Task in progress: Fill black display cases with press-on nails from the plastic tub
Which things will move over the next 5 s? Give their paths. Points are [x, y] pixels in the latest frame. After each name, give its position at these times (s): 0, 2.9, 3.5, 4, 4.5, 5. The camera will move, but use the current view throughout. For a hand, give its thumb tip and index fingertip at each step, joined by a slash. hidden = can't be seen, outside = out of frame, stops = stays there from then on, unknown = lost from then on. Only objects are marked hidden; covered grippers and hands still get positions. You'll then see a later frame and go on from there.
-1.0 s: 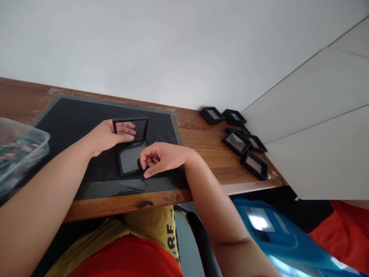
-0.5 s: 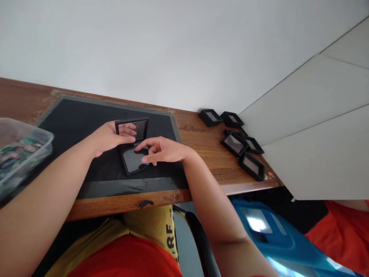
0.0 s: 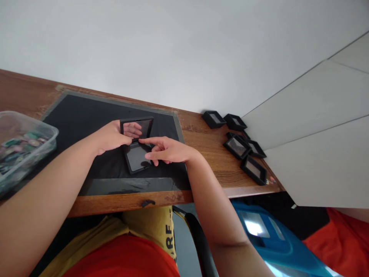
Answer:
light blue press-on nail: hidden hidden hidden [88, 113] [153, 136] [143, 131]
left hand: [132, 142]/[141, 131] [33, 152]/[32, 152] unknown
right hand: [142, 157]/[137, 141] [149, 135]/[145, 140] [153, 134]/[148, 137] [163, 121]/[160, 122] [161, 137]/[155, 123] [147, 143]/[146, 126]

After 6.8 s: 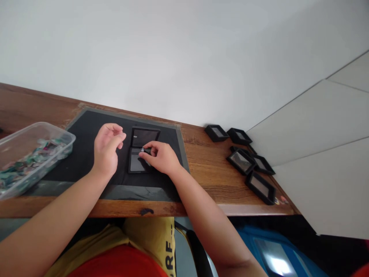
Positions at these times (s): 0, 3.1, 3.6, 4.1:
right hand: [139, 154]/[143, 150] [148, 144]/[151, 153] [147, 146]/[150, 154] [146, 147]/[149, 154]

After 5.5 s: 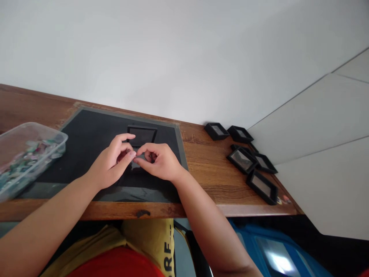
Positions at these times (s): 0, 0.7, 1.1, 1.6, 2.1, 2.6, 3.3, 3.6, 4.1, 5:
left hand: [134, 151]/[135, 138] [134, 155]/[136, 143] [133, 157]/[127, 155] [133, 158]/[132, 165] [132, 157]/[129, 167] [132, 159]/[129, 168] [133, 158]/[128, 169] [134, 157]/[129, 169] [136, 157]/[136, 156] [137, 158]/[137, 157]
right hand: [134, 161]/[137, 159] [133, 163]/[129, 153] [132, 164]/[130, 153] [131, 164]/[129, 154] [131, 164]/[128, 153] [130, 165]/[130, 153] [130, 166]/[130, 154] [128, 167]/[131, 153] [130, 163]/[133, 149] [132, 161]/[134, 149]

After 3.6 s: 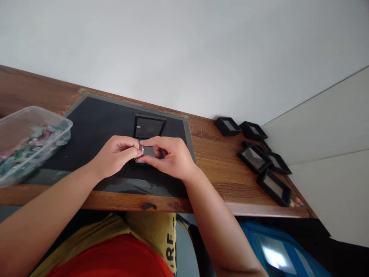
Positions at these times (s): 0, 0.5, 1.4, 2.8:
left hand: [142, 150]/[136, 161] [144, 150]/[144, 148] [146, 151]/[145, 149] [125, 131]/[124, 132]
right hand: [136, 160]/[138, 145] [138, 155]/[141, 141] [140, 154]/[142, 140] [139, 152]/[144, 146]

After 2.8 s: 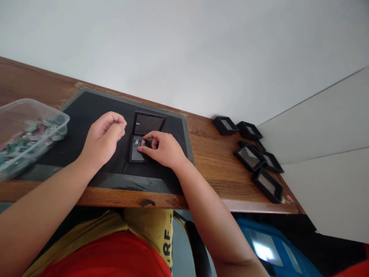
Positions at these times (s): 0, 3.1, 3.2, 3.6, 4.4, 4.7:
pale patterned press-on nail: hidden hidden hidden hidden [124, 125] [138, 134]
right hand: [139, 149]/[143, 143] [150, 136]/[150, 140] [150, 136]/[150, 139] [150, 137]/[150, 140] [148, 139]/[148, 138] [144, 147]/[141, 127]

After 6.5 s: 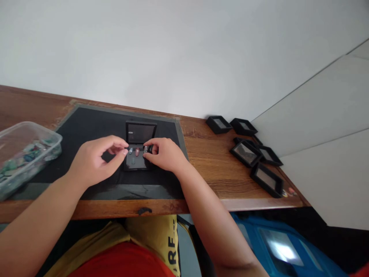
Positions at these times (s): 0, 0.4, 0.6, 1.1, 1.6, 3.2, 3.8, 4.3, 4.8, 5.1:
dark green press-on nail: hidden hidden hidden hidden [133, 155] [148, 150] [148, 151] hidden hidden hidden
left hand: [124, 151]/[127, 148] [135, 163]/[134, 160] [134, 162]/[133, 162] [132, 152]/[131, 156] [134, 149]/[129, 160] unknown
right hand: [145, 155]/[143, 148] [144, 156]/[142, 149] [144, 156]/[141, 148] [140, 155]/[137, 149] [132, 162]/[131, 152] [151, 154]/[149, 151] [150, 154]/[148, 152] [144, 155]/[145, 150] [145, 155]/[146, 157] [143, 152]/[145, 152]

